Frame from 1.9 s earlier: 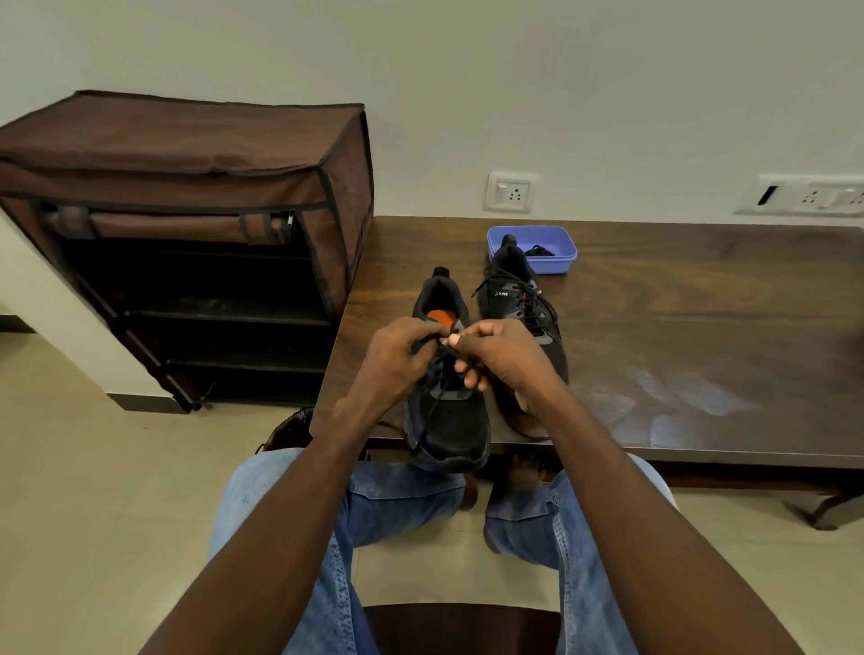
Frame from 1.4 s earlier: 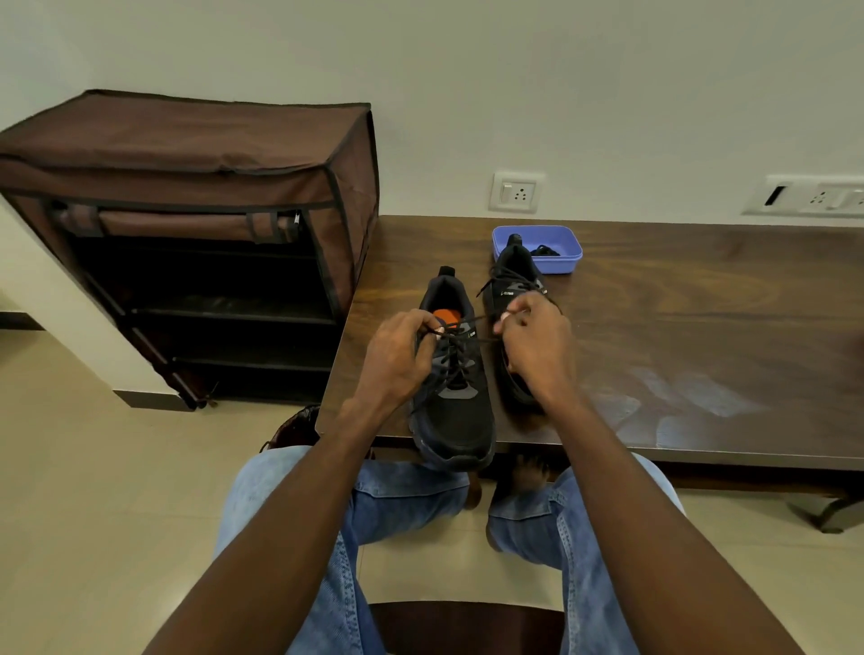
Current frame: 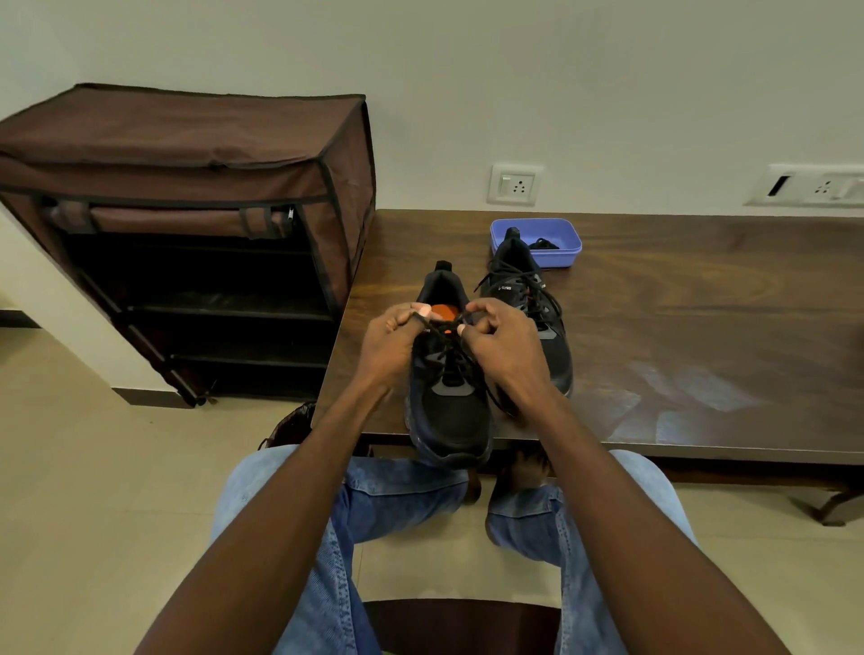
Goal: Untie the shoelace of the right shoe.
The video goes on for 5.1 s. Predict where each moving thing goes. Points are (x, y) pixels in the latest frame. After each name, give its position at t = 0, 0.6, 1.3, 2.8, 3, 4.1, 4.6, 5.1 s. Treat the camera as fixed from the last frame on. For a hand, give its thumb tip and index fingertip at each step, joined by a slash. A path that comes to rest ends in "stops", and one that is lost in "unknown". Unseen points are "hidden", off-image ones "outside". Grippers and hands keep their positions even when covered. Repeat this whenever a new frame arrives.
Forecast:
black shoelace: (447, 335) (448, 326) (449, 337) (448, 337) (447, 335) (445, 317) (451, 324) (441, 328)
left hand: (426, 317)/(433, 319) (322, 331)/(324, 325) (436, 334)/(437, 328) (431, 311)/(434, 289) (437, 309)/(435, 283) (451, 329)/(452, 307) (442, 317)/(441, 315) (434, 316)/(432, 320)
right hand: (465, 325)/(464, 308) (593, 311)/(591, 306) (463, 337)/(461, 337) (466, 315)/(454, 291) (458, 308)/(459, 286) (454, 327)/(446, 321) (454, 328)/(457, 318) (447, 328)/(446, 320)

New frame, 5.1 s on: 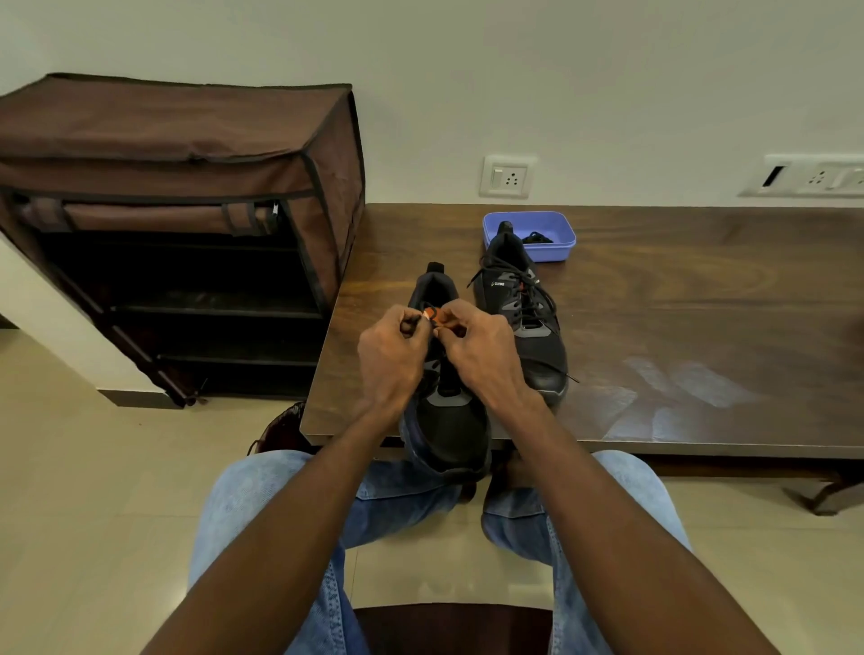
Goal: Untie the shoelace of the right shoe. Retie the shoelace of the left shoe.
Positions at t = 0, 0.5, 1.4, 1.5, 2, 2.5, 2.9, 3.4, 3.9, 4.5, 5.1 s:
black sneaker with orange tongue: (445, 386) (445, 386) (445, 386) (445, 386) (445, 386) (445, 386) (445, 386) (450, 377) (354, 339) (344, 337) (344, 337)
black sneaker with orange tongue: (525, 317) (525, 317) (525, 317) (525, 317) (525, 317) (525, 317) (525, 317) (524, 319) (524, 321) (521, 322) (508, 325)
black shoelace: (432, 328) (437, 328) (437, 323) (439, 323) (443, 335) (441, 341) (442, 344) (346, 320) stops
left hand: (424, 315)/(423, 320) (433, 317)/(436, 324) (436, 306)/(445, 315) (438, 302)/(446, 315) (422, 280)/(433, 297) (419, 276)/(426, 297) (422, 280)/(428, 304) (496, 397)/(407, 348) (390, 349)/(322, 327) (466, 308)/(450, 292) (510, 320)/(498, 319)
right hand: (438, 328)/(437, 320) (450, 323)/(444, 314) (437, 326)/(444, 326) (444, 322)/(449, 329) (469, 358)/(475, 369) (469, 389)/(474, 388) (483, 404)/(486, 403) (520, 363)/(526, 353) (497, 371)/(499, 369) (534, 329)/(528, 326) (514, 337)/(529, 337)

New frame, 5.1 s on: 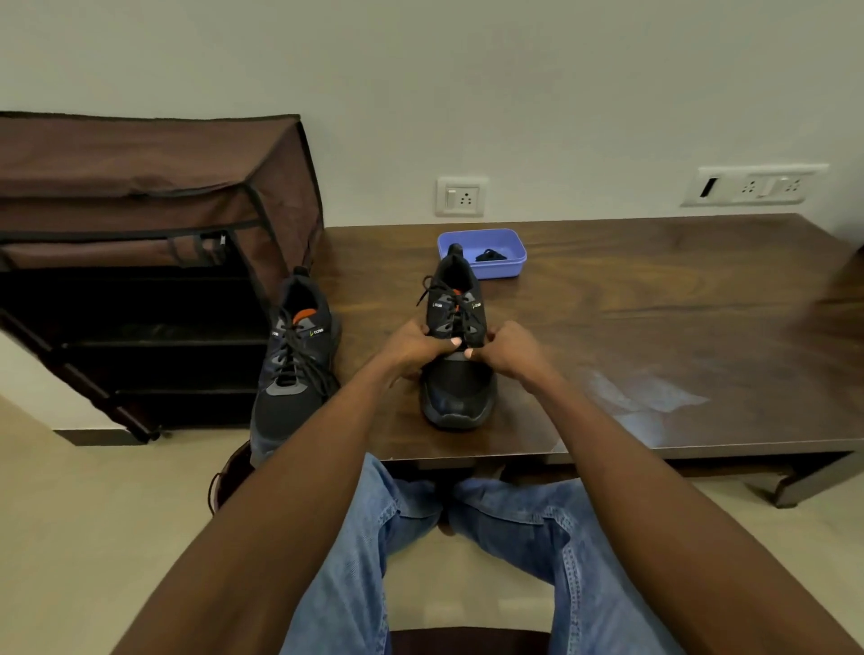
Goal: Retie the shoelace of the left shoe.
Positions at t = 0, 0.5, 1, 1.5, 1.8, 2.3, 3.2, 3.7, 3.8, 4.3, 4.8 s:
black sneaker with orange tongue: (456, 344) (431, 367) stops
black shoelace: (455, 305) (455, 305) (417, 326) (422, 322) (429, 314) (432, 328) (433, 336) (433, 322) stops
left hand: (457, 339)/(446, 339) (430, 349)/(410, 356) (391, 326)/(384, 305) (385, 306)/(389, 312) (321, 297)/(326, 292) (409, 318)/(420, 300) (369, 318)/(337, 278) (418, 322)/(436, 314) (426, 322)/(439, 318) (415, 310)/(422, 309) (421, 310)/(424, 312)
right hand: (463, 355)/(478, 354) (472, 339)/(478, 351) (441, 328)/(452, 331) (468, 332)/(465, 341) (541, 309)/(536, 313) (446, 332)/(447, 329) (492, 393)/(491, 400) (441, 326)/(433, 311) (442, 323)/(437, 316) (464, 323)/(455, 319) (446, 311)/(438, 308)

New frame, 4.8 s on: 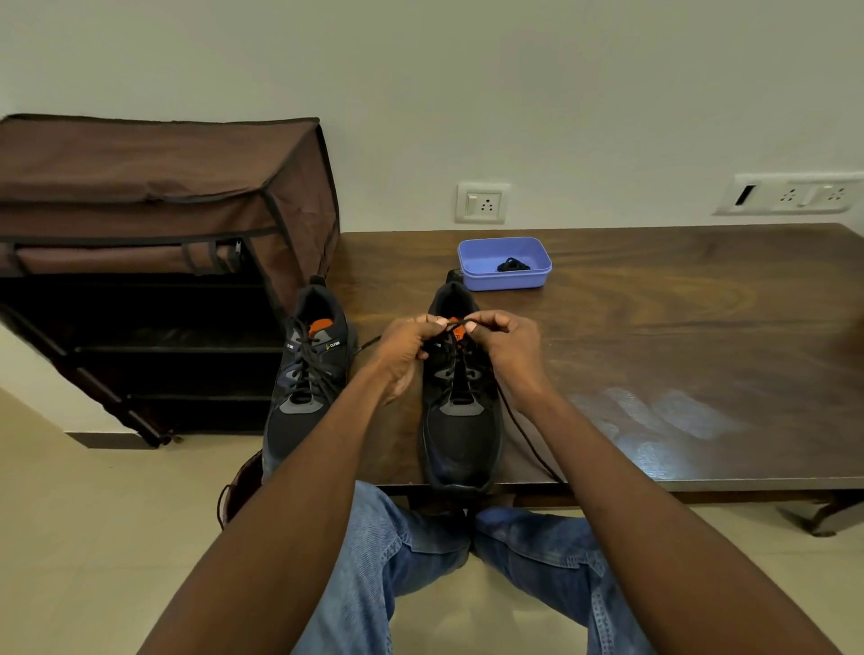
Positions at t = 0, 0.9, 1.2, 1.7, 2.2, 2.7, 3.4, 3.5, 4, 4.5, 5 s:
black shoelace: (458, 335) (463, 345) (462, 351) (462, 351) (462, 354) (462, 349) (457, 344) (449, 339) (460, 353) (445, 348) (452, 357)
left hand: (444, 325)/(448, 328) (367, 328)/(334, 326) (384, 325)/(350, 317) (456, 319)/(441, 342) (436, 328)/(435, 319) (455, 324)/(457, 339) (435, 316)/(444, 333) (389, 307)/(403, 313) (454, 334)/(458, 333) (368, 319)/(324, 279) (399, 343)/(391, 341)
right hand: (471, 327)/(462, 323) (578, 330)/(585, 327) (511, 328)/(487, 324) (478, 329)/(460, 331) (481, 328)/(472, 336) (475, 333)/(466, 332) (472, 336)/(462, 338) (472, 336)/(464, 338) (471, 335)/(459, 337) (471, 335)/(461, 333) (468, 337)/(461, 330)

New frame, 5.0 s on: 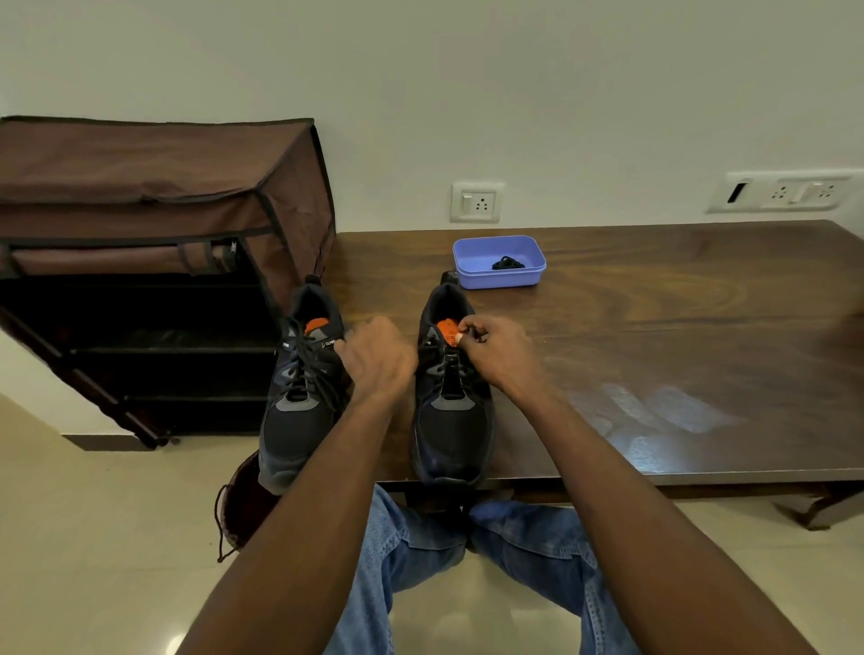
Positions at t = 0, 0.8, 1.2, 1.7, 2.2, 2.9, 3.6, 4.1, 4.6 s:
black shoelace: (447, 352) (456, 346) (453, 353) (471, 340) (454, 352) (457, 366) (455, 367) (466, 358) (455, 359)
left hand: (394, 339)/(386, 338) (434, 324)/(434, 332) (436, 320)/(437, 332) (436, 325)/(436, 335) (435, 323)/(442, 331) (446, 329)/(436, 323) (433, 328)/(432, 320) stops
right hand: (462, 333)/(456, 326) (488, 337)/(477, 331) (457, 334)/(452, 310) (548, 330)/(542, 323) (473, 328)/(462, 327) (460, 335)/(472, 336) (448, 351)/(441, 357) (498, 341)/(493, 329) (469, 332)/(460, 340)

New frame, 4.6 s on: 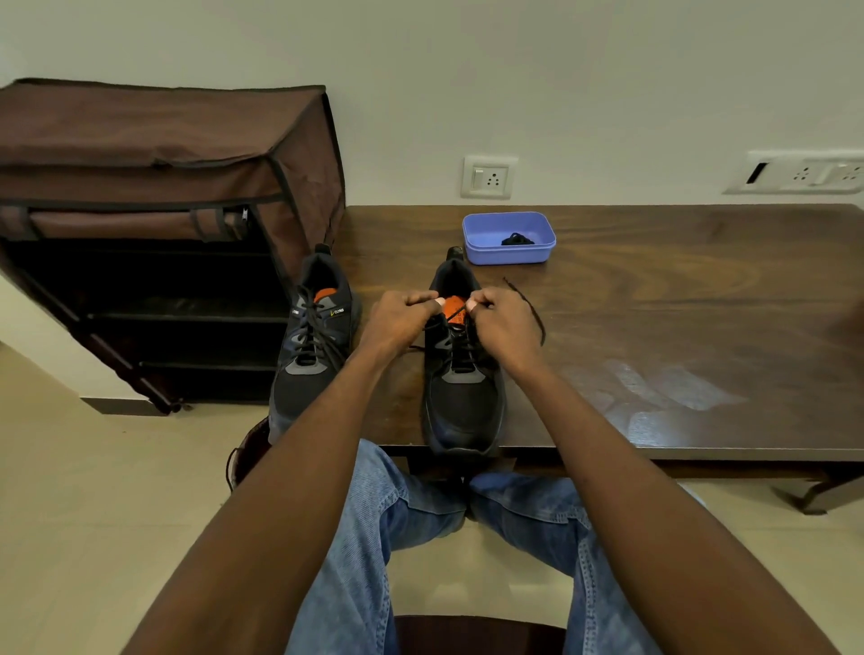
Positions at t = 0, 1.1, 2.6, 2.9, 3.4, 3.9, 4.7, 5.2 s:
black shoelace: (460, 330) (473, 327) (462, 338) (472, 341) (479, 330) (458, 325) (457, 317) (468, 321)
left hand: (441, 300)/(438, 293) (444, 298)/(445, 297) (455, 304)/(439, 294) (446, 313)/(438, 290) (472, 311)/(479, 325) (419, 314)/(424, 314) (381, 280)/(378, 265) (449, 293)/(450, 293)
right hand: (475, 303)/(466, 310) (506, 302)/(494, 298) (460, 308)/(476, 317) (489, 302)/(492, 285) (489, 317)/(477, 312) stops

